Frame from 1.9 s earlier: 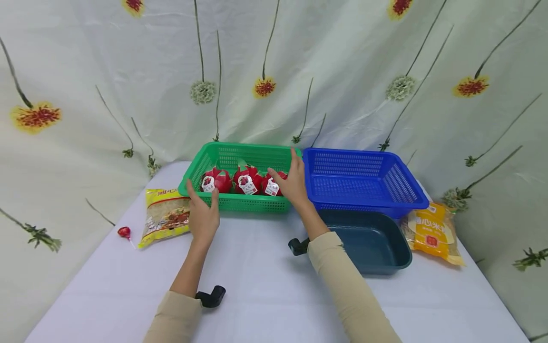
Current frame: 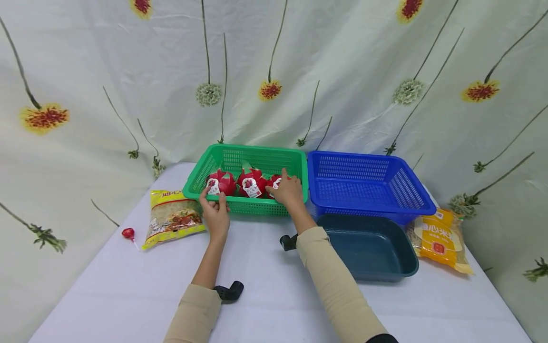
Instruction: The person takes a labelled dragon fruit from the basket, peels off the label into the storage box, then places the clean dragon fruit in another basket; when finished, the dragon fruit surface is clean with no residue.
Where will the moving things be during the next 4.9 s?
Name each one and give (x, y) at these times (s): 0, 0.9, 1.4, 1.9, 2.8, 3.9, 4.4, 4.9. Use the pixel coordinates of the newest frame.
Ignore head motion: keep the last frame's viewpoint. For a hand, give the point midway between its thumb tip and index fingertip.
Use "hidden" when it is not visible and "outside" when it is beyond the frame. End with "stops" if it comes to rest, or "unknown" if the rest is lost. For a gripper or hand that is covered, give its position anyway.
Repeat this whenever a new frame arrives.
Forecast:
red dragon fruit: (275, 185) (276, 184) (280, 177) (281, 176) (275, 259) (269, 254) (270, 250) (270, 249)
white and red fruit label: (277, 184) (278, 183) (282, 178) (286, 183) (286, 265) (279, 255) stops
right hand: (265, 177) (265, 177) (268, 167) (270, 169) (260, 254) (256, 247) (270, 245) (269, 246)

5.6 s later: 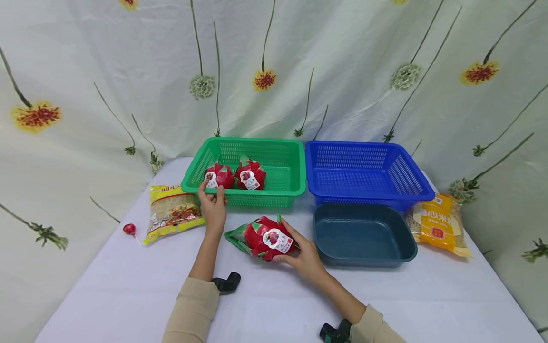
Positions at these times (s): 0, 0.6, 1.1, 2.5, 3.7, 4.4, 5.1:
white and red fruit label: (277, 240) (279, 239) (276, 243) (273, 236) (276, 233) (277, 234) (357, 227)
left hand: (204, 182) (212, 186) (257, 234) (254, 232) (259, 230) stops
right hand: (267, 239) (269, 237) (266, 240) (273, 230) (280, 233) (280, 233) (356, 220)

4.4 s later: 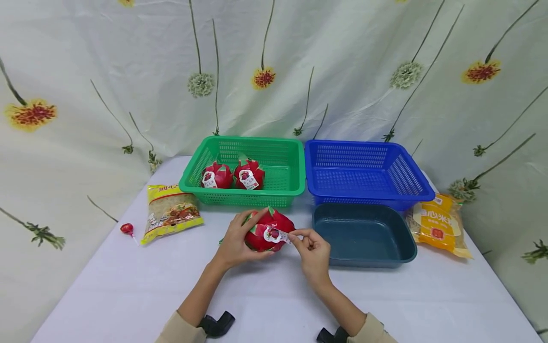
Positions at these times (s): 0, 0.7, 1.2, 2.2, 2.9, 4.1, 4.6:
white and red fruit label: (277, 235) (357, 228) (346, 237) stops
right hand: (280, 234) (356, 221) (337, 228) (336, 229) (334, 234) (409, 180) (413, 187)

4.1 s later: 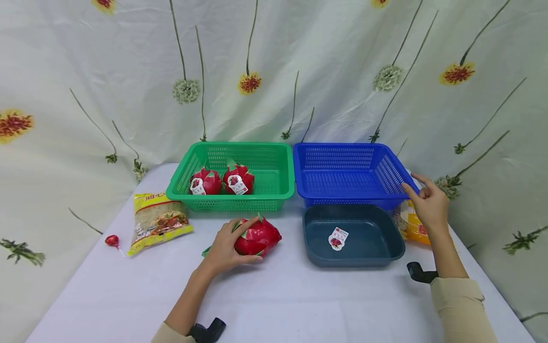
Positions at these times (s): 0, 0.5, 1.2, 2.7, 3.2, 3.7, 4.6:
red dragon fruit: (256, 237) (256, 237) (257, 238) (289, 182) (336, 135) (341, 164) (334, 176)
left hand: (249, 237) (248, 237) (248, 238) (275, 184) (322, 134) (332, 158) (329, 170)

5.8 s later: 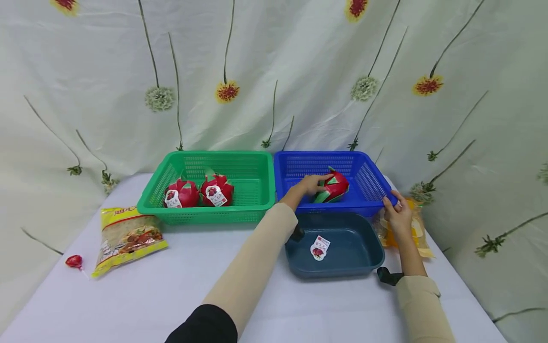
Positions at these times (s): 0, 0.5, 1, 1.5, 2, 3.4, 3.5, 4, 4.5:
red dragon fruit: (332, 187) (356, 186) (355, 187) stops
red dragon fruit: (217, 191) (217, 191) (217, 191) (217, 191) (217, 191) (216, 190) (217, 190) (227, 167) (244, 257)
white and red fruit label: (216, 195) (216, 195) (216, 195) (216, 195) (216, 195) (217, 194) (218, 194) (230, 176) (252, 269)
left hand: (319, 182) (339, 183) (335, 185) (271, 157) (138, 204) (157, 207) stops
right hand: (376, 194) (377, 193) (377, 194) (379, 191) (304, 162) (201, 186) (203, 186) (215, 162) (230, 252)

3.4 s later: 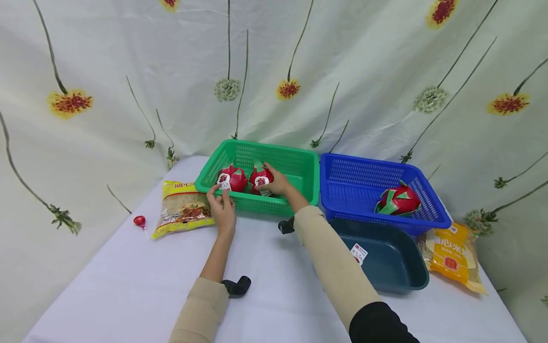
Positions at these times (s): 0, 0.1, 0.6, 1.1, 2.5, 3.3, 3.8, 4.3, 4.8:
red dragon fruit: (263, 180) (264, 181) (281, 160) (287, 245) (273, 244) (274, 242) (270, 247) stops
white and red fruit label: (263, 184) (264, 184) (283, 169) (293, 258) (284, 247) (286, 246) (281, 249) stops
left hand: (212, 187) (212, 187) (213, 186) (213, 185) (214, 186) (214, 184) (262, 241) stops
right hand: (250, 174) (252, 174) (270, 154) (276, 238) (276, 243) (277, 243) (273, 247) (274, 245) (289, 248)

